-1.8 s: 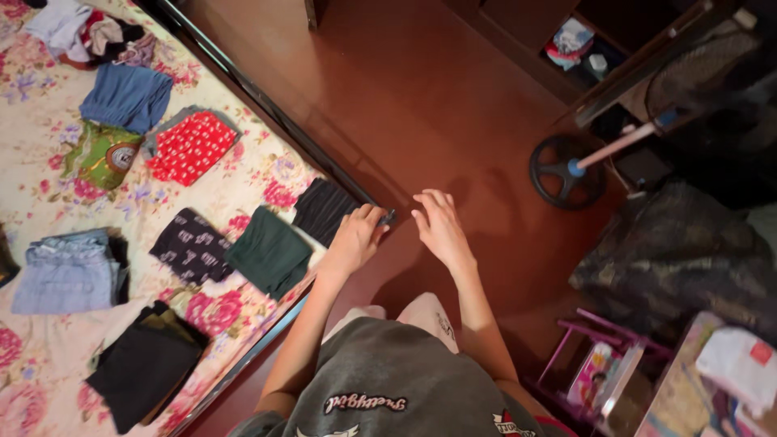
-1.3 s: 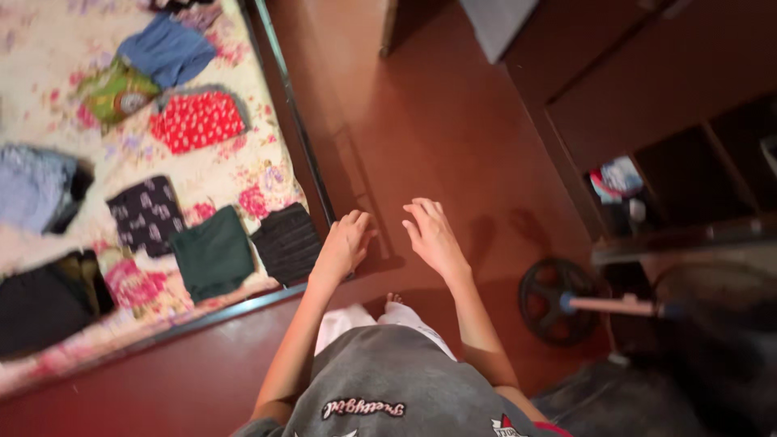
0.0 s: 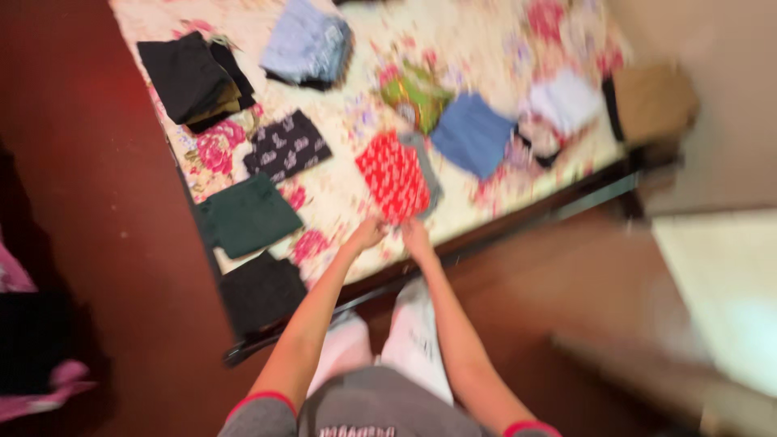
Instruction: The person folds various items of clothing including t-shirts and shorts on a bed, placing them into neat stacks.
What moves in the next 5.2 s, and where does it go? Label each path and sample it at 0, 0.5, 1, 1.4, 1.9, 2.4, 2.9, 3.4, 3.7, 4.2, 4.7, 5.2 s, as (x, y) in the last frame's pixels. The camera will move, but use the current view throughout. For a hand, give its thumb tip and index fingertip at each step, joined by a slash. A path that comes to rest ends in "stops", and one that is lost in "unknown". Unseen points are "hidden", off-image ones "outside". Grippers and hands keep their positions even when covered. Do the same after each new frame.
red patterned shorts: (393, 177) (394, 179) (396, 174) (389, 184) (385, 194) (385, 195) (398, 192) (367, 221) (382, 214) (395, 269) (410, 253) (423, 214)
gray buttoned shorts: (425, 168) (425, 166) (424, 153) (402, 138) (384, 151) (428, 261) stops
left hand: (386, 232)/(386, 223) (391, 198)/(374, 194) (392, 186)/(391, 185) (366, 205)/(352, 214) (378, 192)/(372, 177) (391, 203)/(384, 199) (392, 225)/(372, 226) (295, 236)/(290, 240) (259, 228)/(254, 226) (359, 221)/(331, 174) (400, 263)/(410, 201) (412, 271)/(392, 256)
right hand: (403, 230)/(402, 224) (416, 201)/(425, 203) (416, 186)/(415, 181) (422, 169)/(419, 153) (403, 183)/(389, 171) (405, 185)/(402, 181) (444, 149)/(435, 147) (488, 156)/(478, 153) (488, 181)/(474, 177) (443, 253)/(433, 253) (443, 227)/(411, 205) (456, 183)/(451, 173)

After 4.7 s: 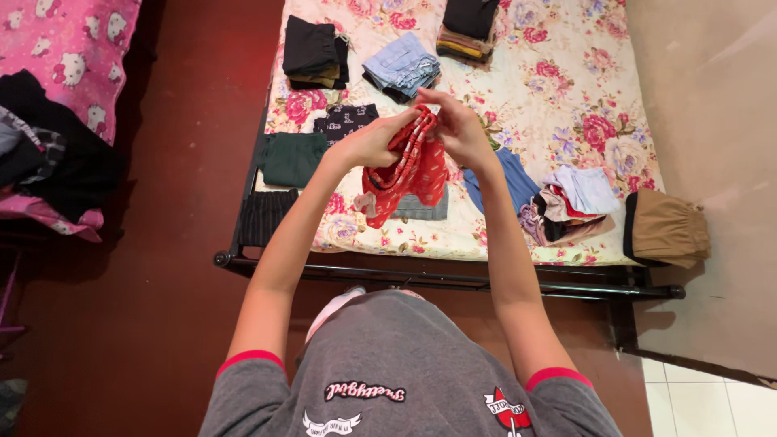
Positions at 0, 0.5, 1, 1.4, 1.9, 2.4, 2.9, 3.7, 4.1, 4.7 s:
red patterned shorts: (406, 166) (427, 146) (379, 178) (399, 194) (415, 170) (414, 184) (412, 195) (392, 193) (385, 184) (357, 200)
gray buttoned shorts: (420, 204) (420, 204) (420, 204) (420, 204) (420, 204) (420, 204) (420, 204) (420, 204) (420, 204) (409, 160)
left hand: (396, 154)/(421, 106) (402, 163)/(394, 143) (402, 161)/(397, 126) (358, 227)/(359, 219) (355, 175)/(351, 172) (391, 208)/(389, 207) (388, 185)/(386, 184) (376, 215)/(368, 221) (364, 194)/(362, 189) (351, 220)/(333, 210)
right hand: (435, 130)/(421, 95) (457, 121)/(455, 107) (413, 160)/(409, 139) (404, 177)/(413, 169) (446, 157)/(444, 147) (415, 221)/(409, 210) (413, 235)/(409, 223) (413, 193)/(425, 185) (403, 195)/(403, 194) (425, 210)/(421, 216)

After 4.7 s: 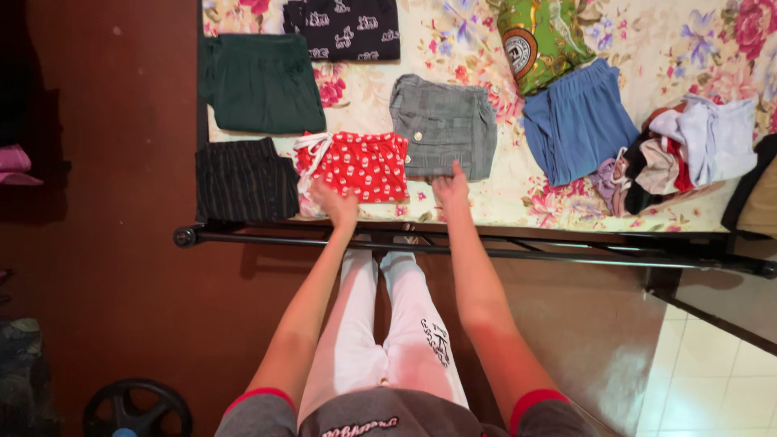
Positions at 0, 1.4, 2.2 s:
gray buttoned shorts: (443, 130) (603, 120) (486, 145)
left hand: (349, 193)/(321, 179) (494, 139)/(492, 123) (403, 182)/(408, 166)
right hand: (454, 161)/(447, 166) (569, 122)/(578, 105) (465, 195)/(459, 180)

